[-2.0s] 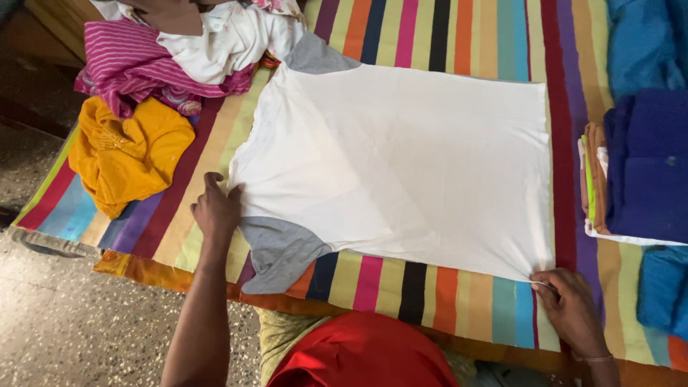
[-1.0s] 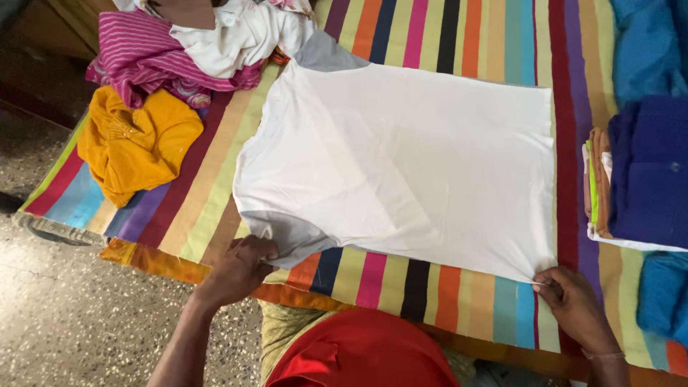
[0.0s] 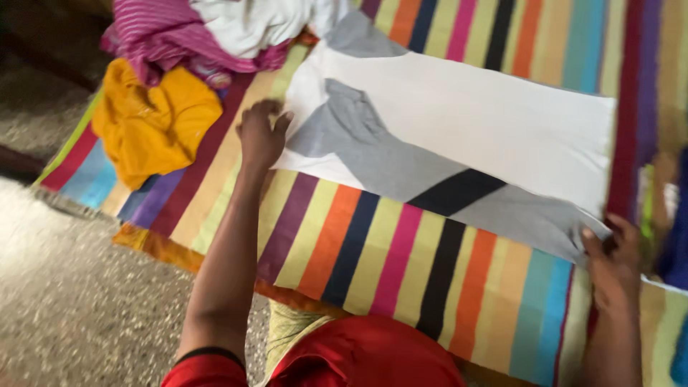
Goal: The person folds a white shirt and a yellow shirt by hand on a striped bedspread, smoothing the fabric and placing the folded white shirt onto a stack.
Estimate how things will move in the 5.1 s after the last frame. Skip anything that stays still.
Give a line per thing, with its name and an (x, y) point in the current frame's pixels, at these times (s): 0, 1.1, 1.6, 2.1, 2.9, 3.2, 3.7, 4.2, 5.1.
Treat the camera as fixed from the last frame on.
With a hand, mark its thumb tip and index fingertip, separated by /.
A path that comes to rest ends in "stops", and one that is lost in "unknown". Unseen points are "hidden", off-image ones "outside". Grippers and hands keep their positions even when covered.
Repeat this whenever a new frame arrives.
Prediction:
white and gray T-shirt: (443, 145) (440, 141) (437, 142) (440, 141) (435, 138) (439, 139) (436, 139) (424, 141) (424, 141)
left hand: (294, 115)/(282, 103) (294, 124)/(277, 118) (323, 109)/(310, 110) (314, 104)/(295, 99) (270, 160)/(269, 134) (263, 137)/(258, 126) (263, 144)/(263, 128) (394, 189)/(398, 156) (398, 187)/(392, 152)
right hand: (585, 232)/(607, 220) (594, 202)/(613, 193) (591, 209)/(618, 195) (597, 209)/(619, 197) (584, 236)/(606, 225) (593, 237)/(615, 229) (594, 248)/(607, 247) (447, 199)/(453, 174) (485, 207)/(507, 180)

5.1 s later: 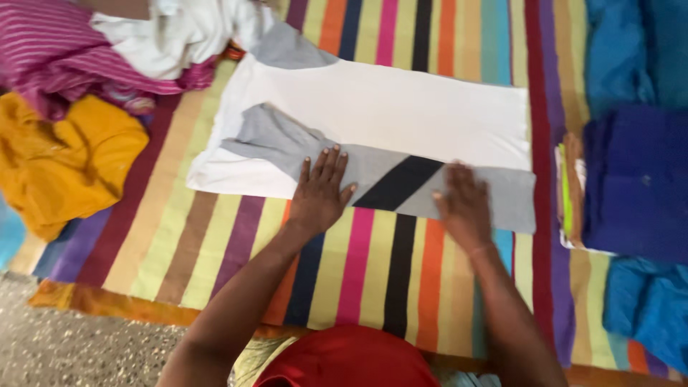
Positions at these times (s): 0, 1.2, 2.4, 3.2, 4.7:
left hand: (352, 187)/(340, 153) (247, 150)/(242, 112) (294, 124)/(317, 104) (257, 156)/(254, 138) (229, 184)/(233, 174)
right hand: (436, 194)/(451, 165) (474, 181)/(489, 160) (473, 183)/(488, 162) (283, 165)/(291, 152) (311, 187)/(308, 184)

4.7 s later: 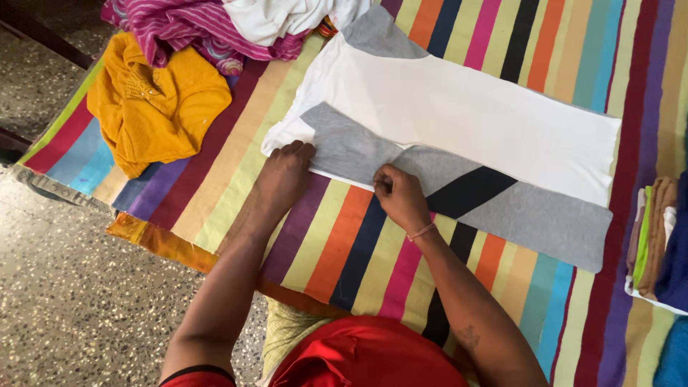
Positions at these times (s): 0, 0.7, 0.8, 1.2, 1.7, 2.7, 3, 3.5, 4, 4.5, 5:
white and gray T-shirt: (446, 145) (449, 146) (448, 146) (451, 145) (451, 145) (449, 152) (454, 156) (454, 151) (459, 173) (450, 178) (440, 179)
left hand: (302, 164)/(308, 155) (326, 117)/(322, 96) (321, 118)/(325, 96) (376, 157)/(373, 127) (318, 132)/(299, 101) (369, 35)/(352, 15) (374, 48)/(371, 4) (357, 52)/(371, 30) (319, 135)/(323, 112) (307, 158)/(309, 140) (307, 96)/(313, 75)
right hand: (378, 183)/(376, 180) (409, 153)/(406, 144) (409, 152)/(407, 143) (380, 168)/(384, 141) (478, 181)/(496, 155) (607, 135)/(606, 122) (612, 136)/(615, 135) (634, 167)/(635, 162) (622, 228)/(623, 230) (600, 247)/(599, 247) (622, 233)/(616, 232)

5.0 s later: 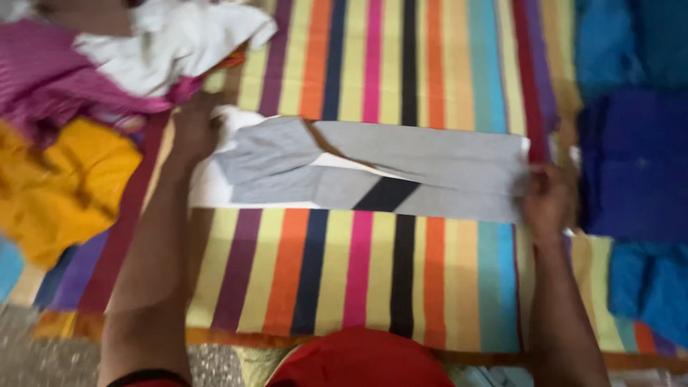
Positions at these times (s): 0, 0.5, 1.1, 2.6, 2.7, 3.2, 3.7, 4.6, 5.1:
white and gray T-shirt: (365, 169) (359, 174) (364, 170) (357, 165) (360, 163) (353, 159) (348, 160) (352, 164) (354, 163)
left hand: (221, 121)/(220, 100) (223, 115)/(220, 109) (228, 102)/(216, 98) (235, 110)/(229, 101) (235, 116)/(226, 107) (247, 147)/(231, 108) (245, 146)/(231, 108) (235, 126)/(224, 96) (245, 145)/(233, 114)
right hand: (535, 176)/(530, 176) (517, 145)/(524, 146) (511, 149)/(523, 141) (306, 143)/(315, 120) (304, 133)/(314, 113) (255, 117)/(253, 108) (264, 97)/(268, 94) (310, 147)/(314, 130) (307, 146)/(314, 129)

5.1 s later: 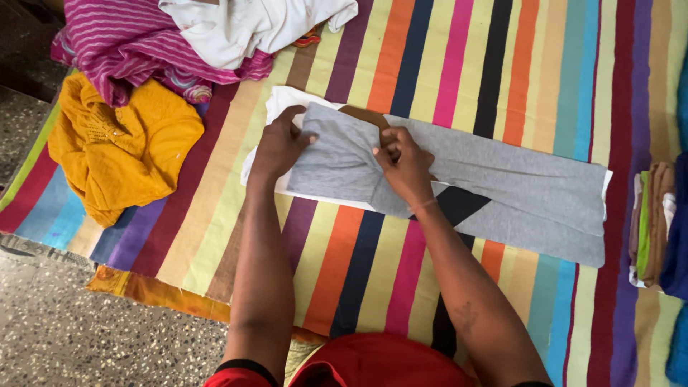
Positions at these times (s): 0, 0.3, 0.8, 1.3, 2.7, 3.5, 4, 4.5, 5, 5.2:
white and gray T-shirt: (425, 177) (421, 176) (425, 177) (424, 180) (424, 180) (442, 184) (430, 184) (430, 184) (423, 180) (411, 178)
left hand: (311, 141)/(304, 108) (311, 148)/(308, 109) (312, 156)/(314, 115) (368, 135)/(358, 110) (387, 174)/(386, 147) (424, 188)/(435, 186) (446, 173)/(467, 153) (472, 197)/(467, 150) (556, 186)/(568, 165) (566, 196)/(574, 162)
right hand: (375, 151)/(384, 135) (375, 139)/(384, 125) (377, 150)/(386, 134) (364, 156)/(366, 126) (544, 230)/(555, 216) (559, 227)/(567, 226) (474, 182)/(488, 159) (578, 186)/(614, 168) (608, 180)/(618, 180) (608, 173)/(613, 177)

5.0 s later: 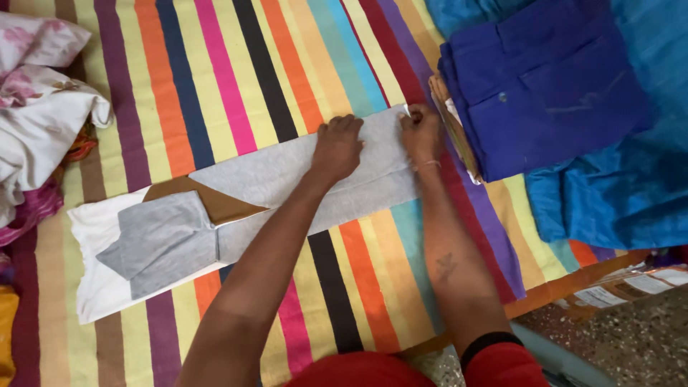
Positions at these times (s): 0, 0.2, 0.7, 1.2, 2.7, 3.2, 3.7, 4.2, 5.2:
white and gray T-shirt: (263, 202) (259, 205) (266, 195) (266, 195) (246, 196) (206, 211) (209, 211) (210, 206) (209, 202)
left hand: (361, 146)/(360, 124) (371, 151)/(361, 120) (318, 172)/(297, 145) (175, 190)/(144, 171) (326, 242)/(310, 202) (199, 181)/(245, 167) (230, 222)/(189, 169) (208, 234)/(175, 185) (207, 227)/(180, 179)
right hand: (401, 116)/(410, 111) (397, 111)/(404, 111) (328, 160)/(329, 134) (370, 138)/(385, 112) (385, 143)/(400, 125) (247, 198)/(249, 167) (277, 234)/(278, 189) (290, 232)/(273, 199) (299, 226)/(277, 200)

